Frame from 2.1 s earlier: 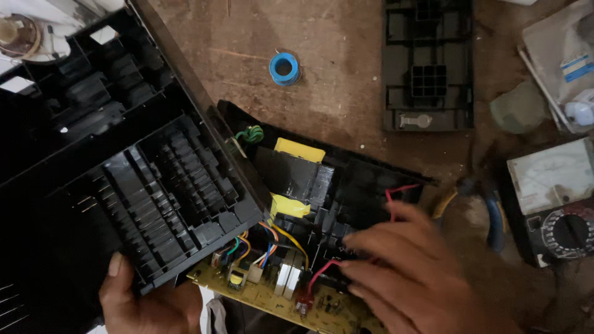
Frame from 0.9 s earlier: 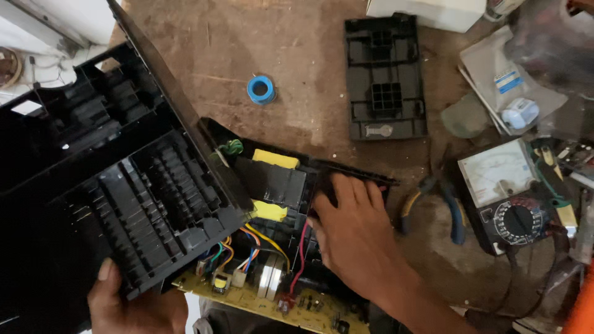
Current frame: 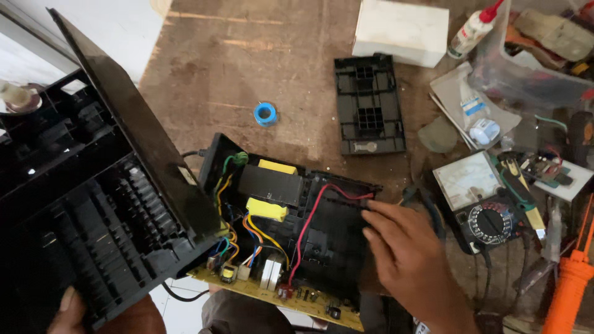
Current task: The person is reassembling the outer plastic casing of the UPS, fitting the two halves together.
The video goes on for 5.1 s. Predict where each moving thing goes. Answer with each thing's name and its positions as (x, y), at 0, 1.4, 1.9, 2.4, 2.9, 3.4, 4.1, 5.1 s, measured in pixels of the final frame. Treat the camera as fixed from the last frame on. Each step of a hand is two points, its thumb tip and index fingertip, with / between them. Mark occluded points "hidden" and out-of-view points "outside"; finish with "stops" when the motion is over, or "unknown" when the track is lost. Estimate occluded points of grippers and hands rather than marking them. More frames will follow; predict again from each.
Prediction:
black vented APC UPS cover: (88, 190) hidden (368, 270) (341, 204) (315, 213) (310, 212) (311, 216) (322, 212)
black UPS base with circuit board: (283, 232) (283, 232) (283, 232) (283, 232) (223, 183) (234, 176) (241, 174) (246, 164)
right hand: (369, 235)/(364, 218) (340, 318)/(363, 211) (521, 170)/(466, 146) (463, 234)/(446, 194) (411, 219)/(404, 197) (397, 215)/(392, 198) (397, 255)/(391, 223) (393, 307)/(387, 243)

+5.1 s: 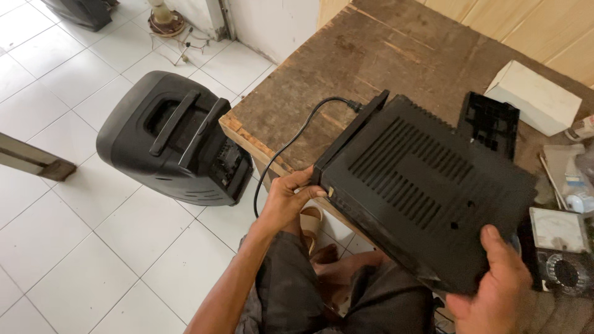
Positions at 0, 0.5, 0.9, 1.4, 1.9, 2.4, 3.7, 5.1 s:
left hand: (322, 194)/(322, 194) (324, 194)/(326, 184) (325, 193)/(327, 188) (322, 194)/(324, 188) (330, 186)/(326, 143) (325, 179)/(331, 147) (325, 186)/(327, 147) (338, 172)/(337, 143)
right hand: (453, 294)/(487, 231) (453, 292)/(479, 235) (473, 258)/(480, 233) (471, 266)/(484, 231) (489, 224)/(479, 226) (493, 221)/(486, 203) (460, 263)/(474, 210) (487, 214)/(485, 196)

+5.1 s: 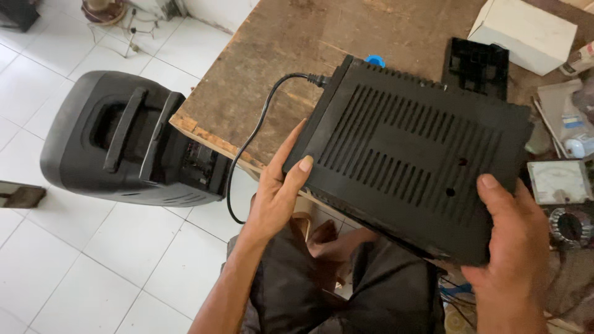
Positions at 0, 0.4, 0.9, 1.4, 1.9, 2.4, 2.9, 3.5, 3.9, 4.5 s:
black vented APC UPS cover: (413, 158) (417, 159) (415, 152) (411, 155) (411, 157) (374, 152) (380, 160) (377, 160) (370, 161) (345, 115)
black UPS base with circuit board: (318, 113) (321, 114) (321, 104) (340, 87) (363, 75) (444, 221) (467, 224) (452, 234) (418, 255) (405, 191)
left hand: (308, 163)/(305, 125) (320, 200)/(305, 134) (312, 191)/(303, 133) (308, 136)/(307, 115) (323, 122)/(316, 118) (337, 97)/(312, 121) (335, 97)/(315, 100) (323, 100)/(325, 104) (267, 133)/(263, 128) (246, 88)/(250, 101)
right hand: (489, 185)/(484, 160) (495, 189)/(490, 165) (484, 198)/(480, 182) (479, 197)/(480, 173) (468, 196)/(472, 182) (469, 215)/(448, 188) (469, 172)/(469, 158) (468, 170)/(456, 166) (453, 186)/(458, 160) (472, 153)/(502, 125)

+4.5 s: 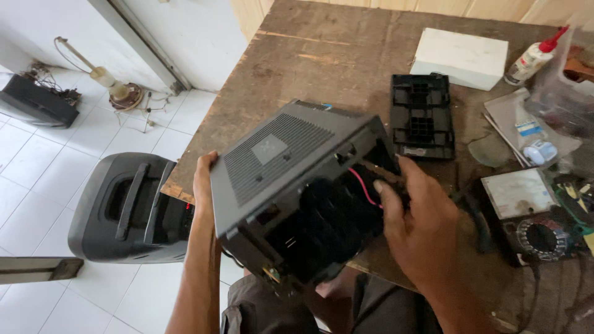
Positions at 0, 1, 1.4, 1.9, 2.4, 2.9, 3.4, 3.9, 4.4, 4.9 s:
black vented APC UPS cover: (288, 172) (286, 182) (284, 181) (298, 179) (305, 206) (296, 177) (288, 154) (294, 166) (296, 175) (302, 180)
black UPS base with circuit board: (329, 237) (338, 244) (343, 242) (352, 241) (352, 279) (307, 259) (282, 259) (282, 259) (282, 259) (290, 258)
left hand: (213, 161)/(220, 169) (260, 143)/(265, 128) (301, 128)/(299, 107) (274, 146)/(265, 112) (329, 300)/(250, 250) (281, 264)/(238, 220) (238, 226)/(219, 184) (257, 243)/(225, 196) (221, 217)/(217, 189) (281, 101)/(277, 125)
right hand: (384, 193)/(401, 165) (387, 196)/(394, 188) (383, 195)/(392, 190) (391, 205)/(396, 188) (404, 256)/(406, 251) (377, 232)/(372, 180) (382, 185)/(359, 136) (388, 207)/(363, 148) (377, 238)/(366, 174) (382, 240)/(373, 174)

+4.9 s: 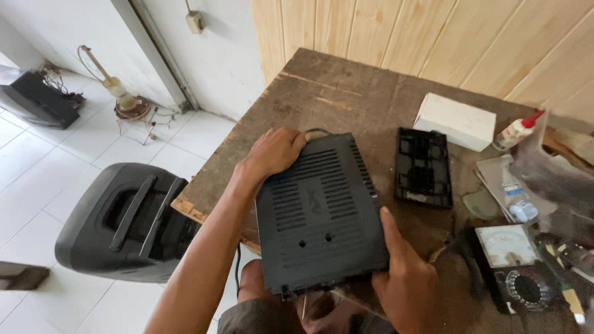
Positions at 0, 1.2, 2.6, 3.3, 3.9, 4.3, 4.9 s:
black vented APC UPS cover: (320, 213) (319, 216) (319, 222) (324, 223) (324, 226) (329, 224) (324, 221)
black UPS base with circuit board: (325, 286) (325, 117) (259, 156) (260, 154) (250, 163) (250, 167) (260, 170)
left hand: (311, 140)/(302, 160) (306, 150)/(306, 152) (262, 179)/(279, 171) (262, 175)/(279, 166) (246, 183)/(269, 174) (253, 212)/(266, 183) (250, 174)/(269, 179)
right hand: (390, 281)/(389, 217) (372, 277)/(371, 234) (373, 301)/(342, 243) (382, 282)/(383, 220) (381, 272)/(385, 222) (392, 264)/(391, 213) (280, 266)/(285, 213)

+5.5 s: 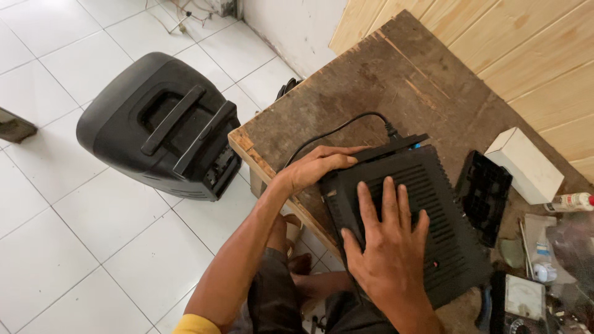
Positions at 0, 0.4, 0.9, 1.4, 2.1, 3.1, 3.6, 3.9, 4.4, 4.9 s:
black vented APC UPS cover: (408, 227) (407, 222) (409, 218) (409, 215) (409, 220) (422, 231) (420, 227) (416, 230) (419, 219) (437, 225)
black UPS base with circuit board: (379, 151) (368, 152) (368, 154) (366, 151) (370, 152) (400, 175) (400, 175) (388, 169) (378, 162) (373, 212)
left hand: (355, 165)/(372, 156) (336, 177)/(349, 161) (333, 220)/(333, 173) (332, 198)/(340, 163) (334, 221)/(338, 173) (415, 286)/(353, 257) (420, 283)/(356, 257) (395, 281)/(341, 260) (377, 273)/(367, 274) (406, 269)/(386, 270)
right hand: (346, 237)/(363, 189) (355, 245)/(362, 195) (348, 242)/(357, 190) (365, 258)/(396, 207) (434, 266)/(490, 253) (431, 299)/(478, 277) (425, 296)/(474, 276) (441, 286)/(480, 273) (473, 263)/(491, 254) (511, 290)/(512, 274)

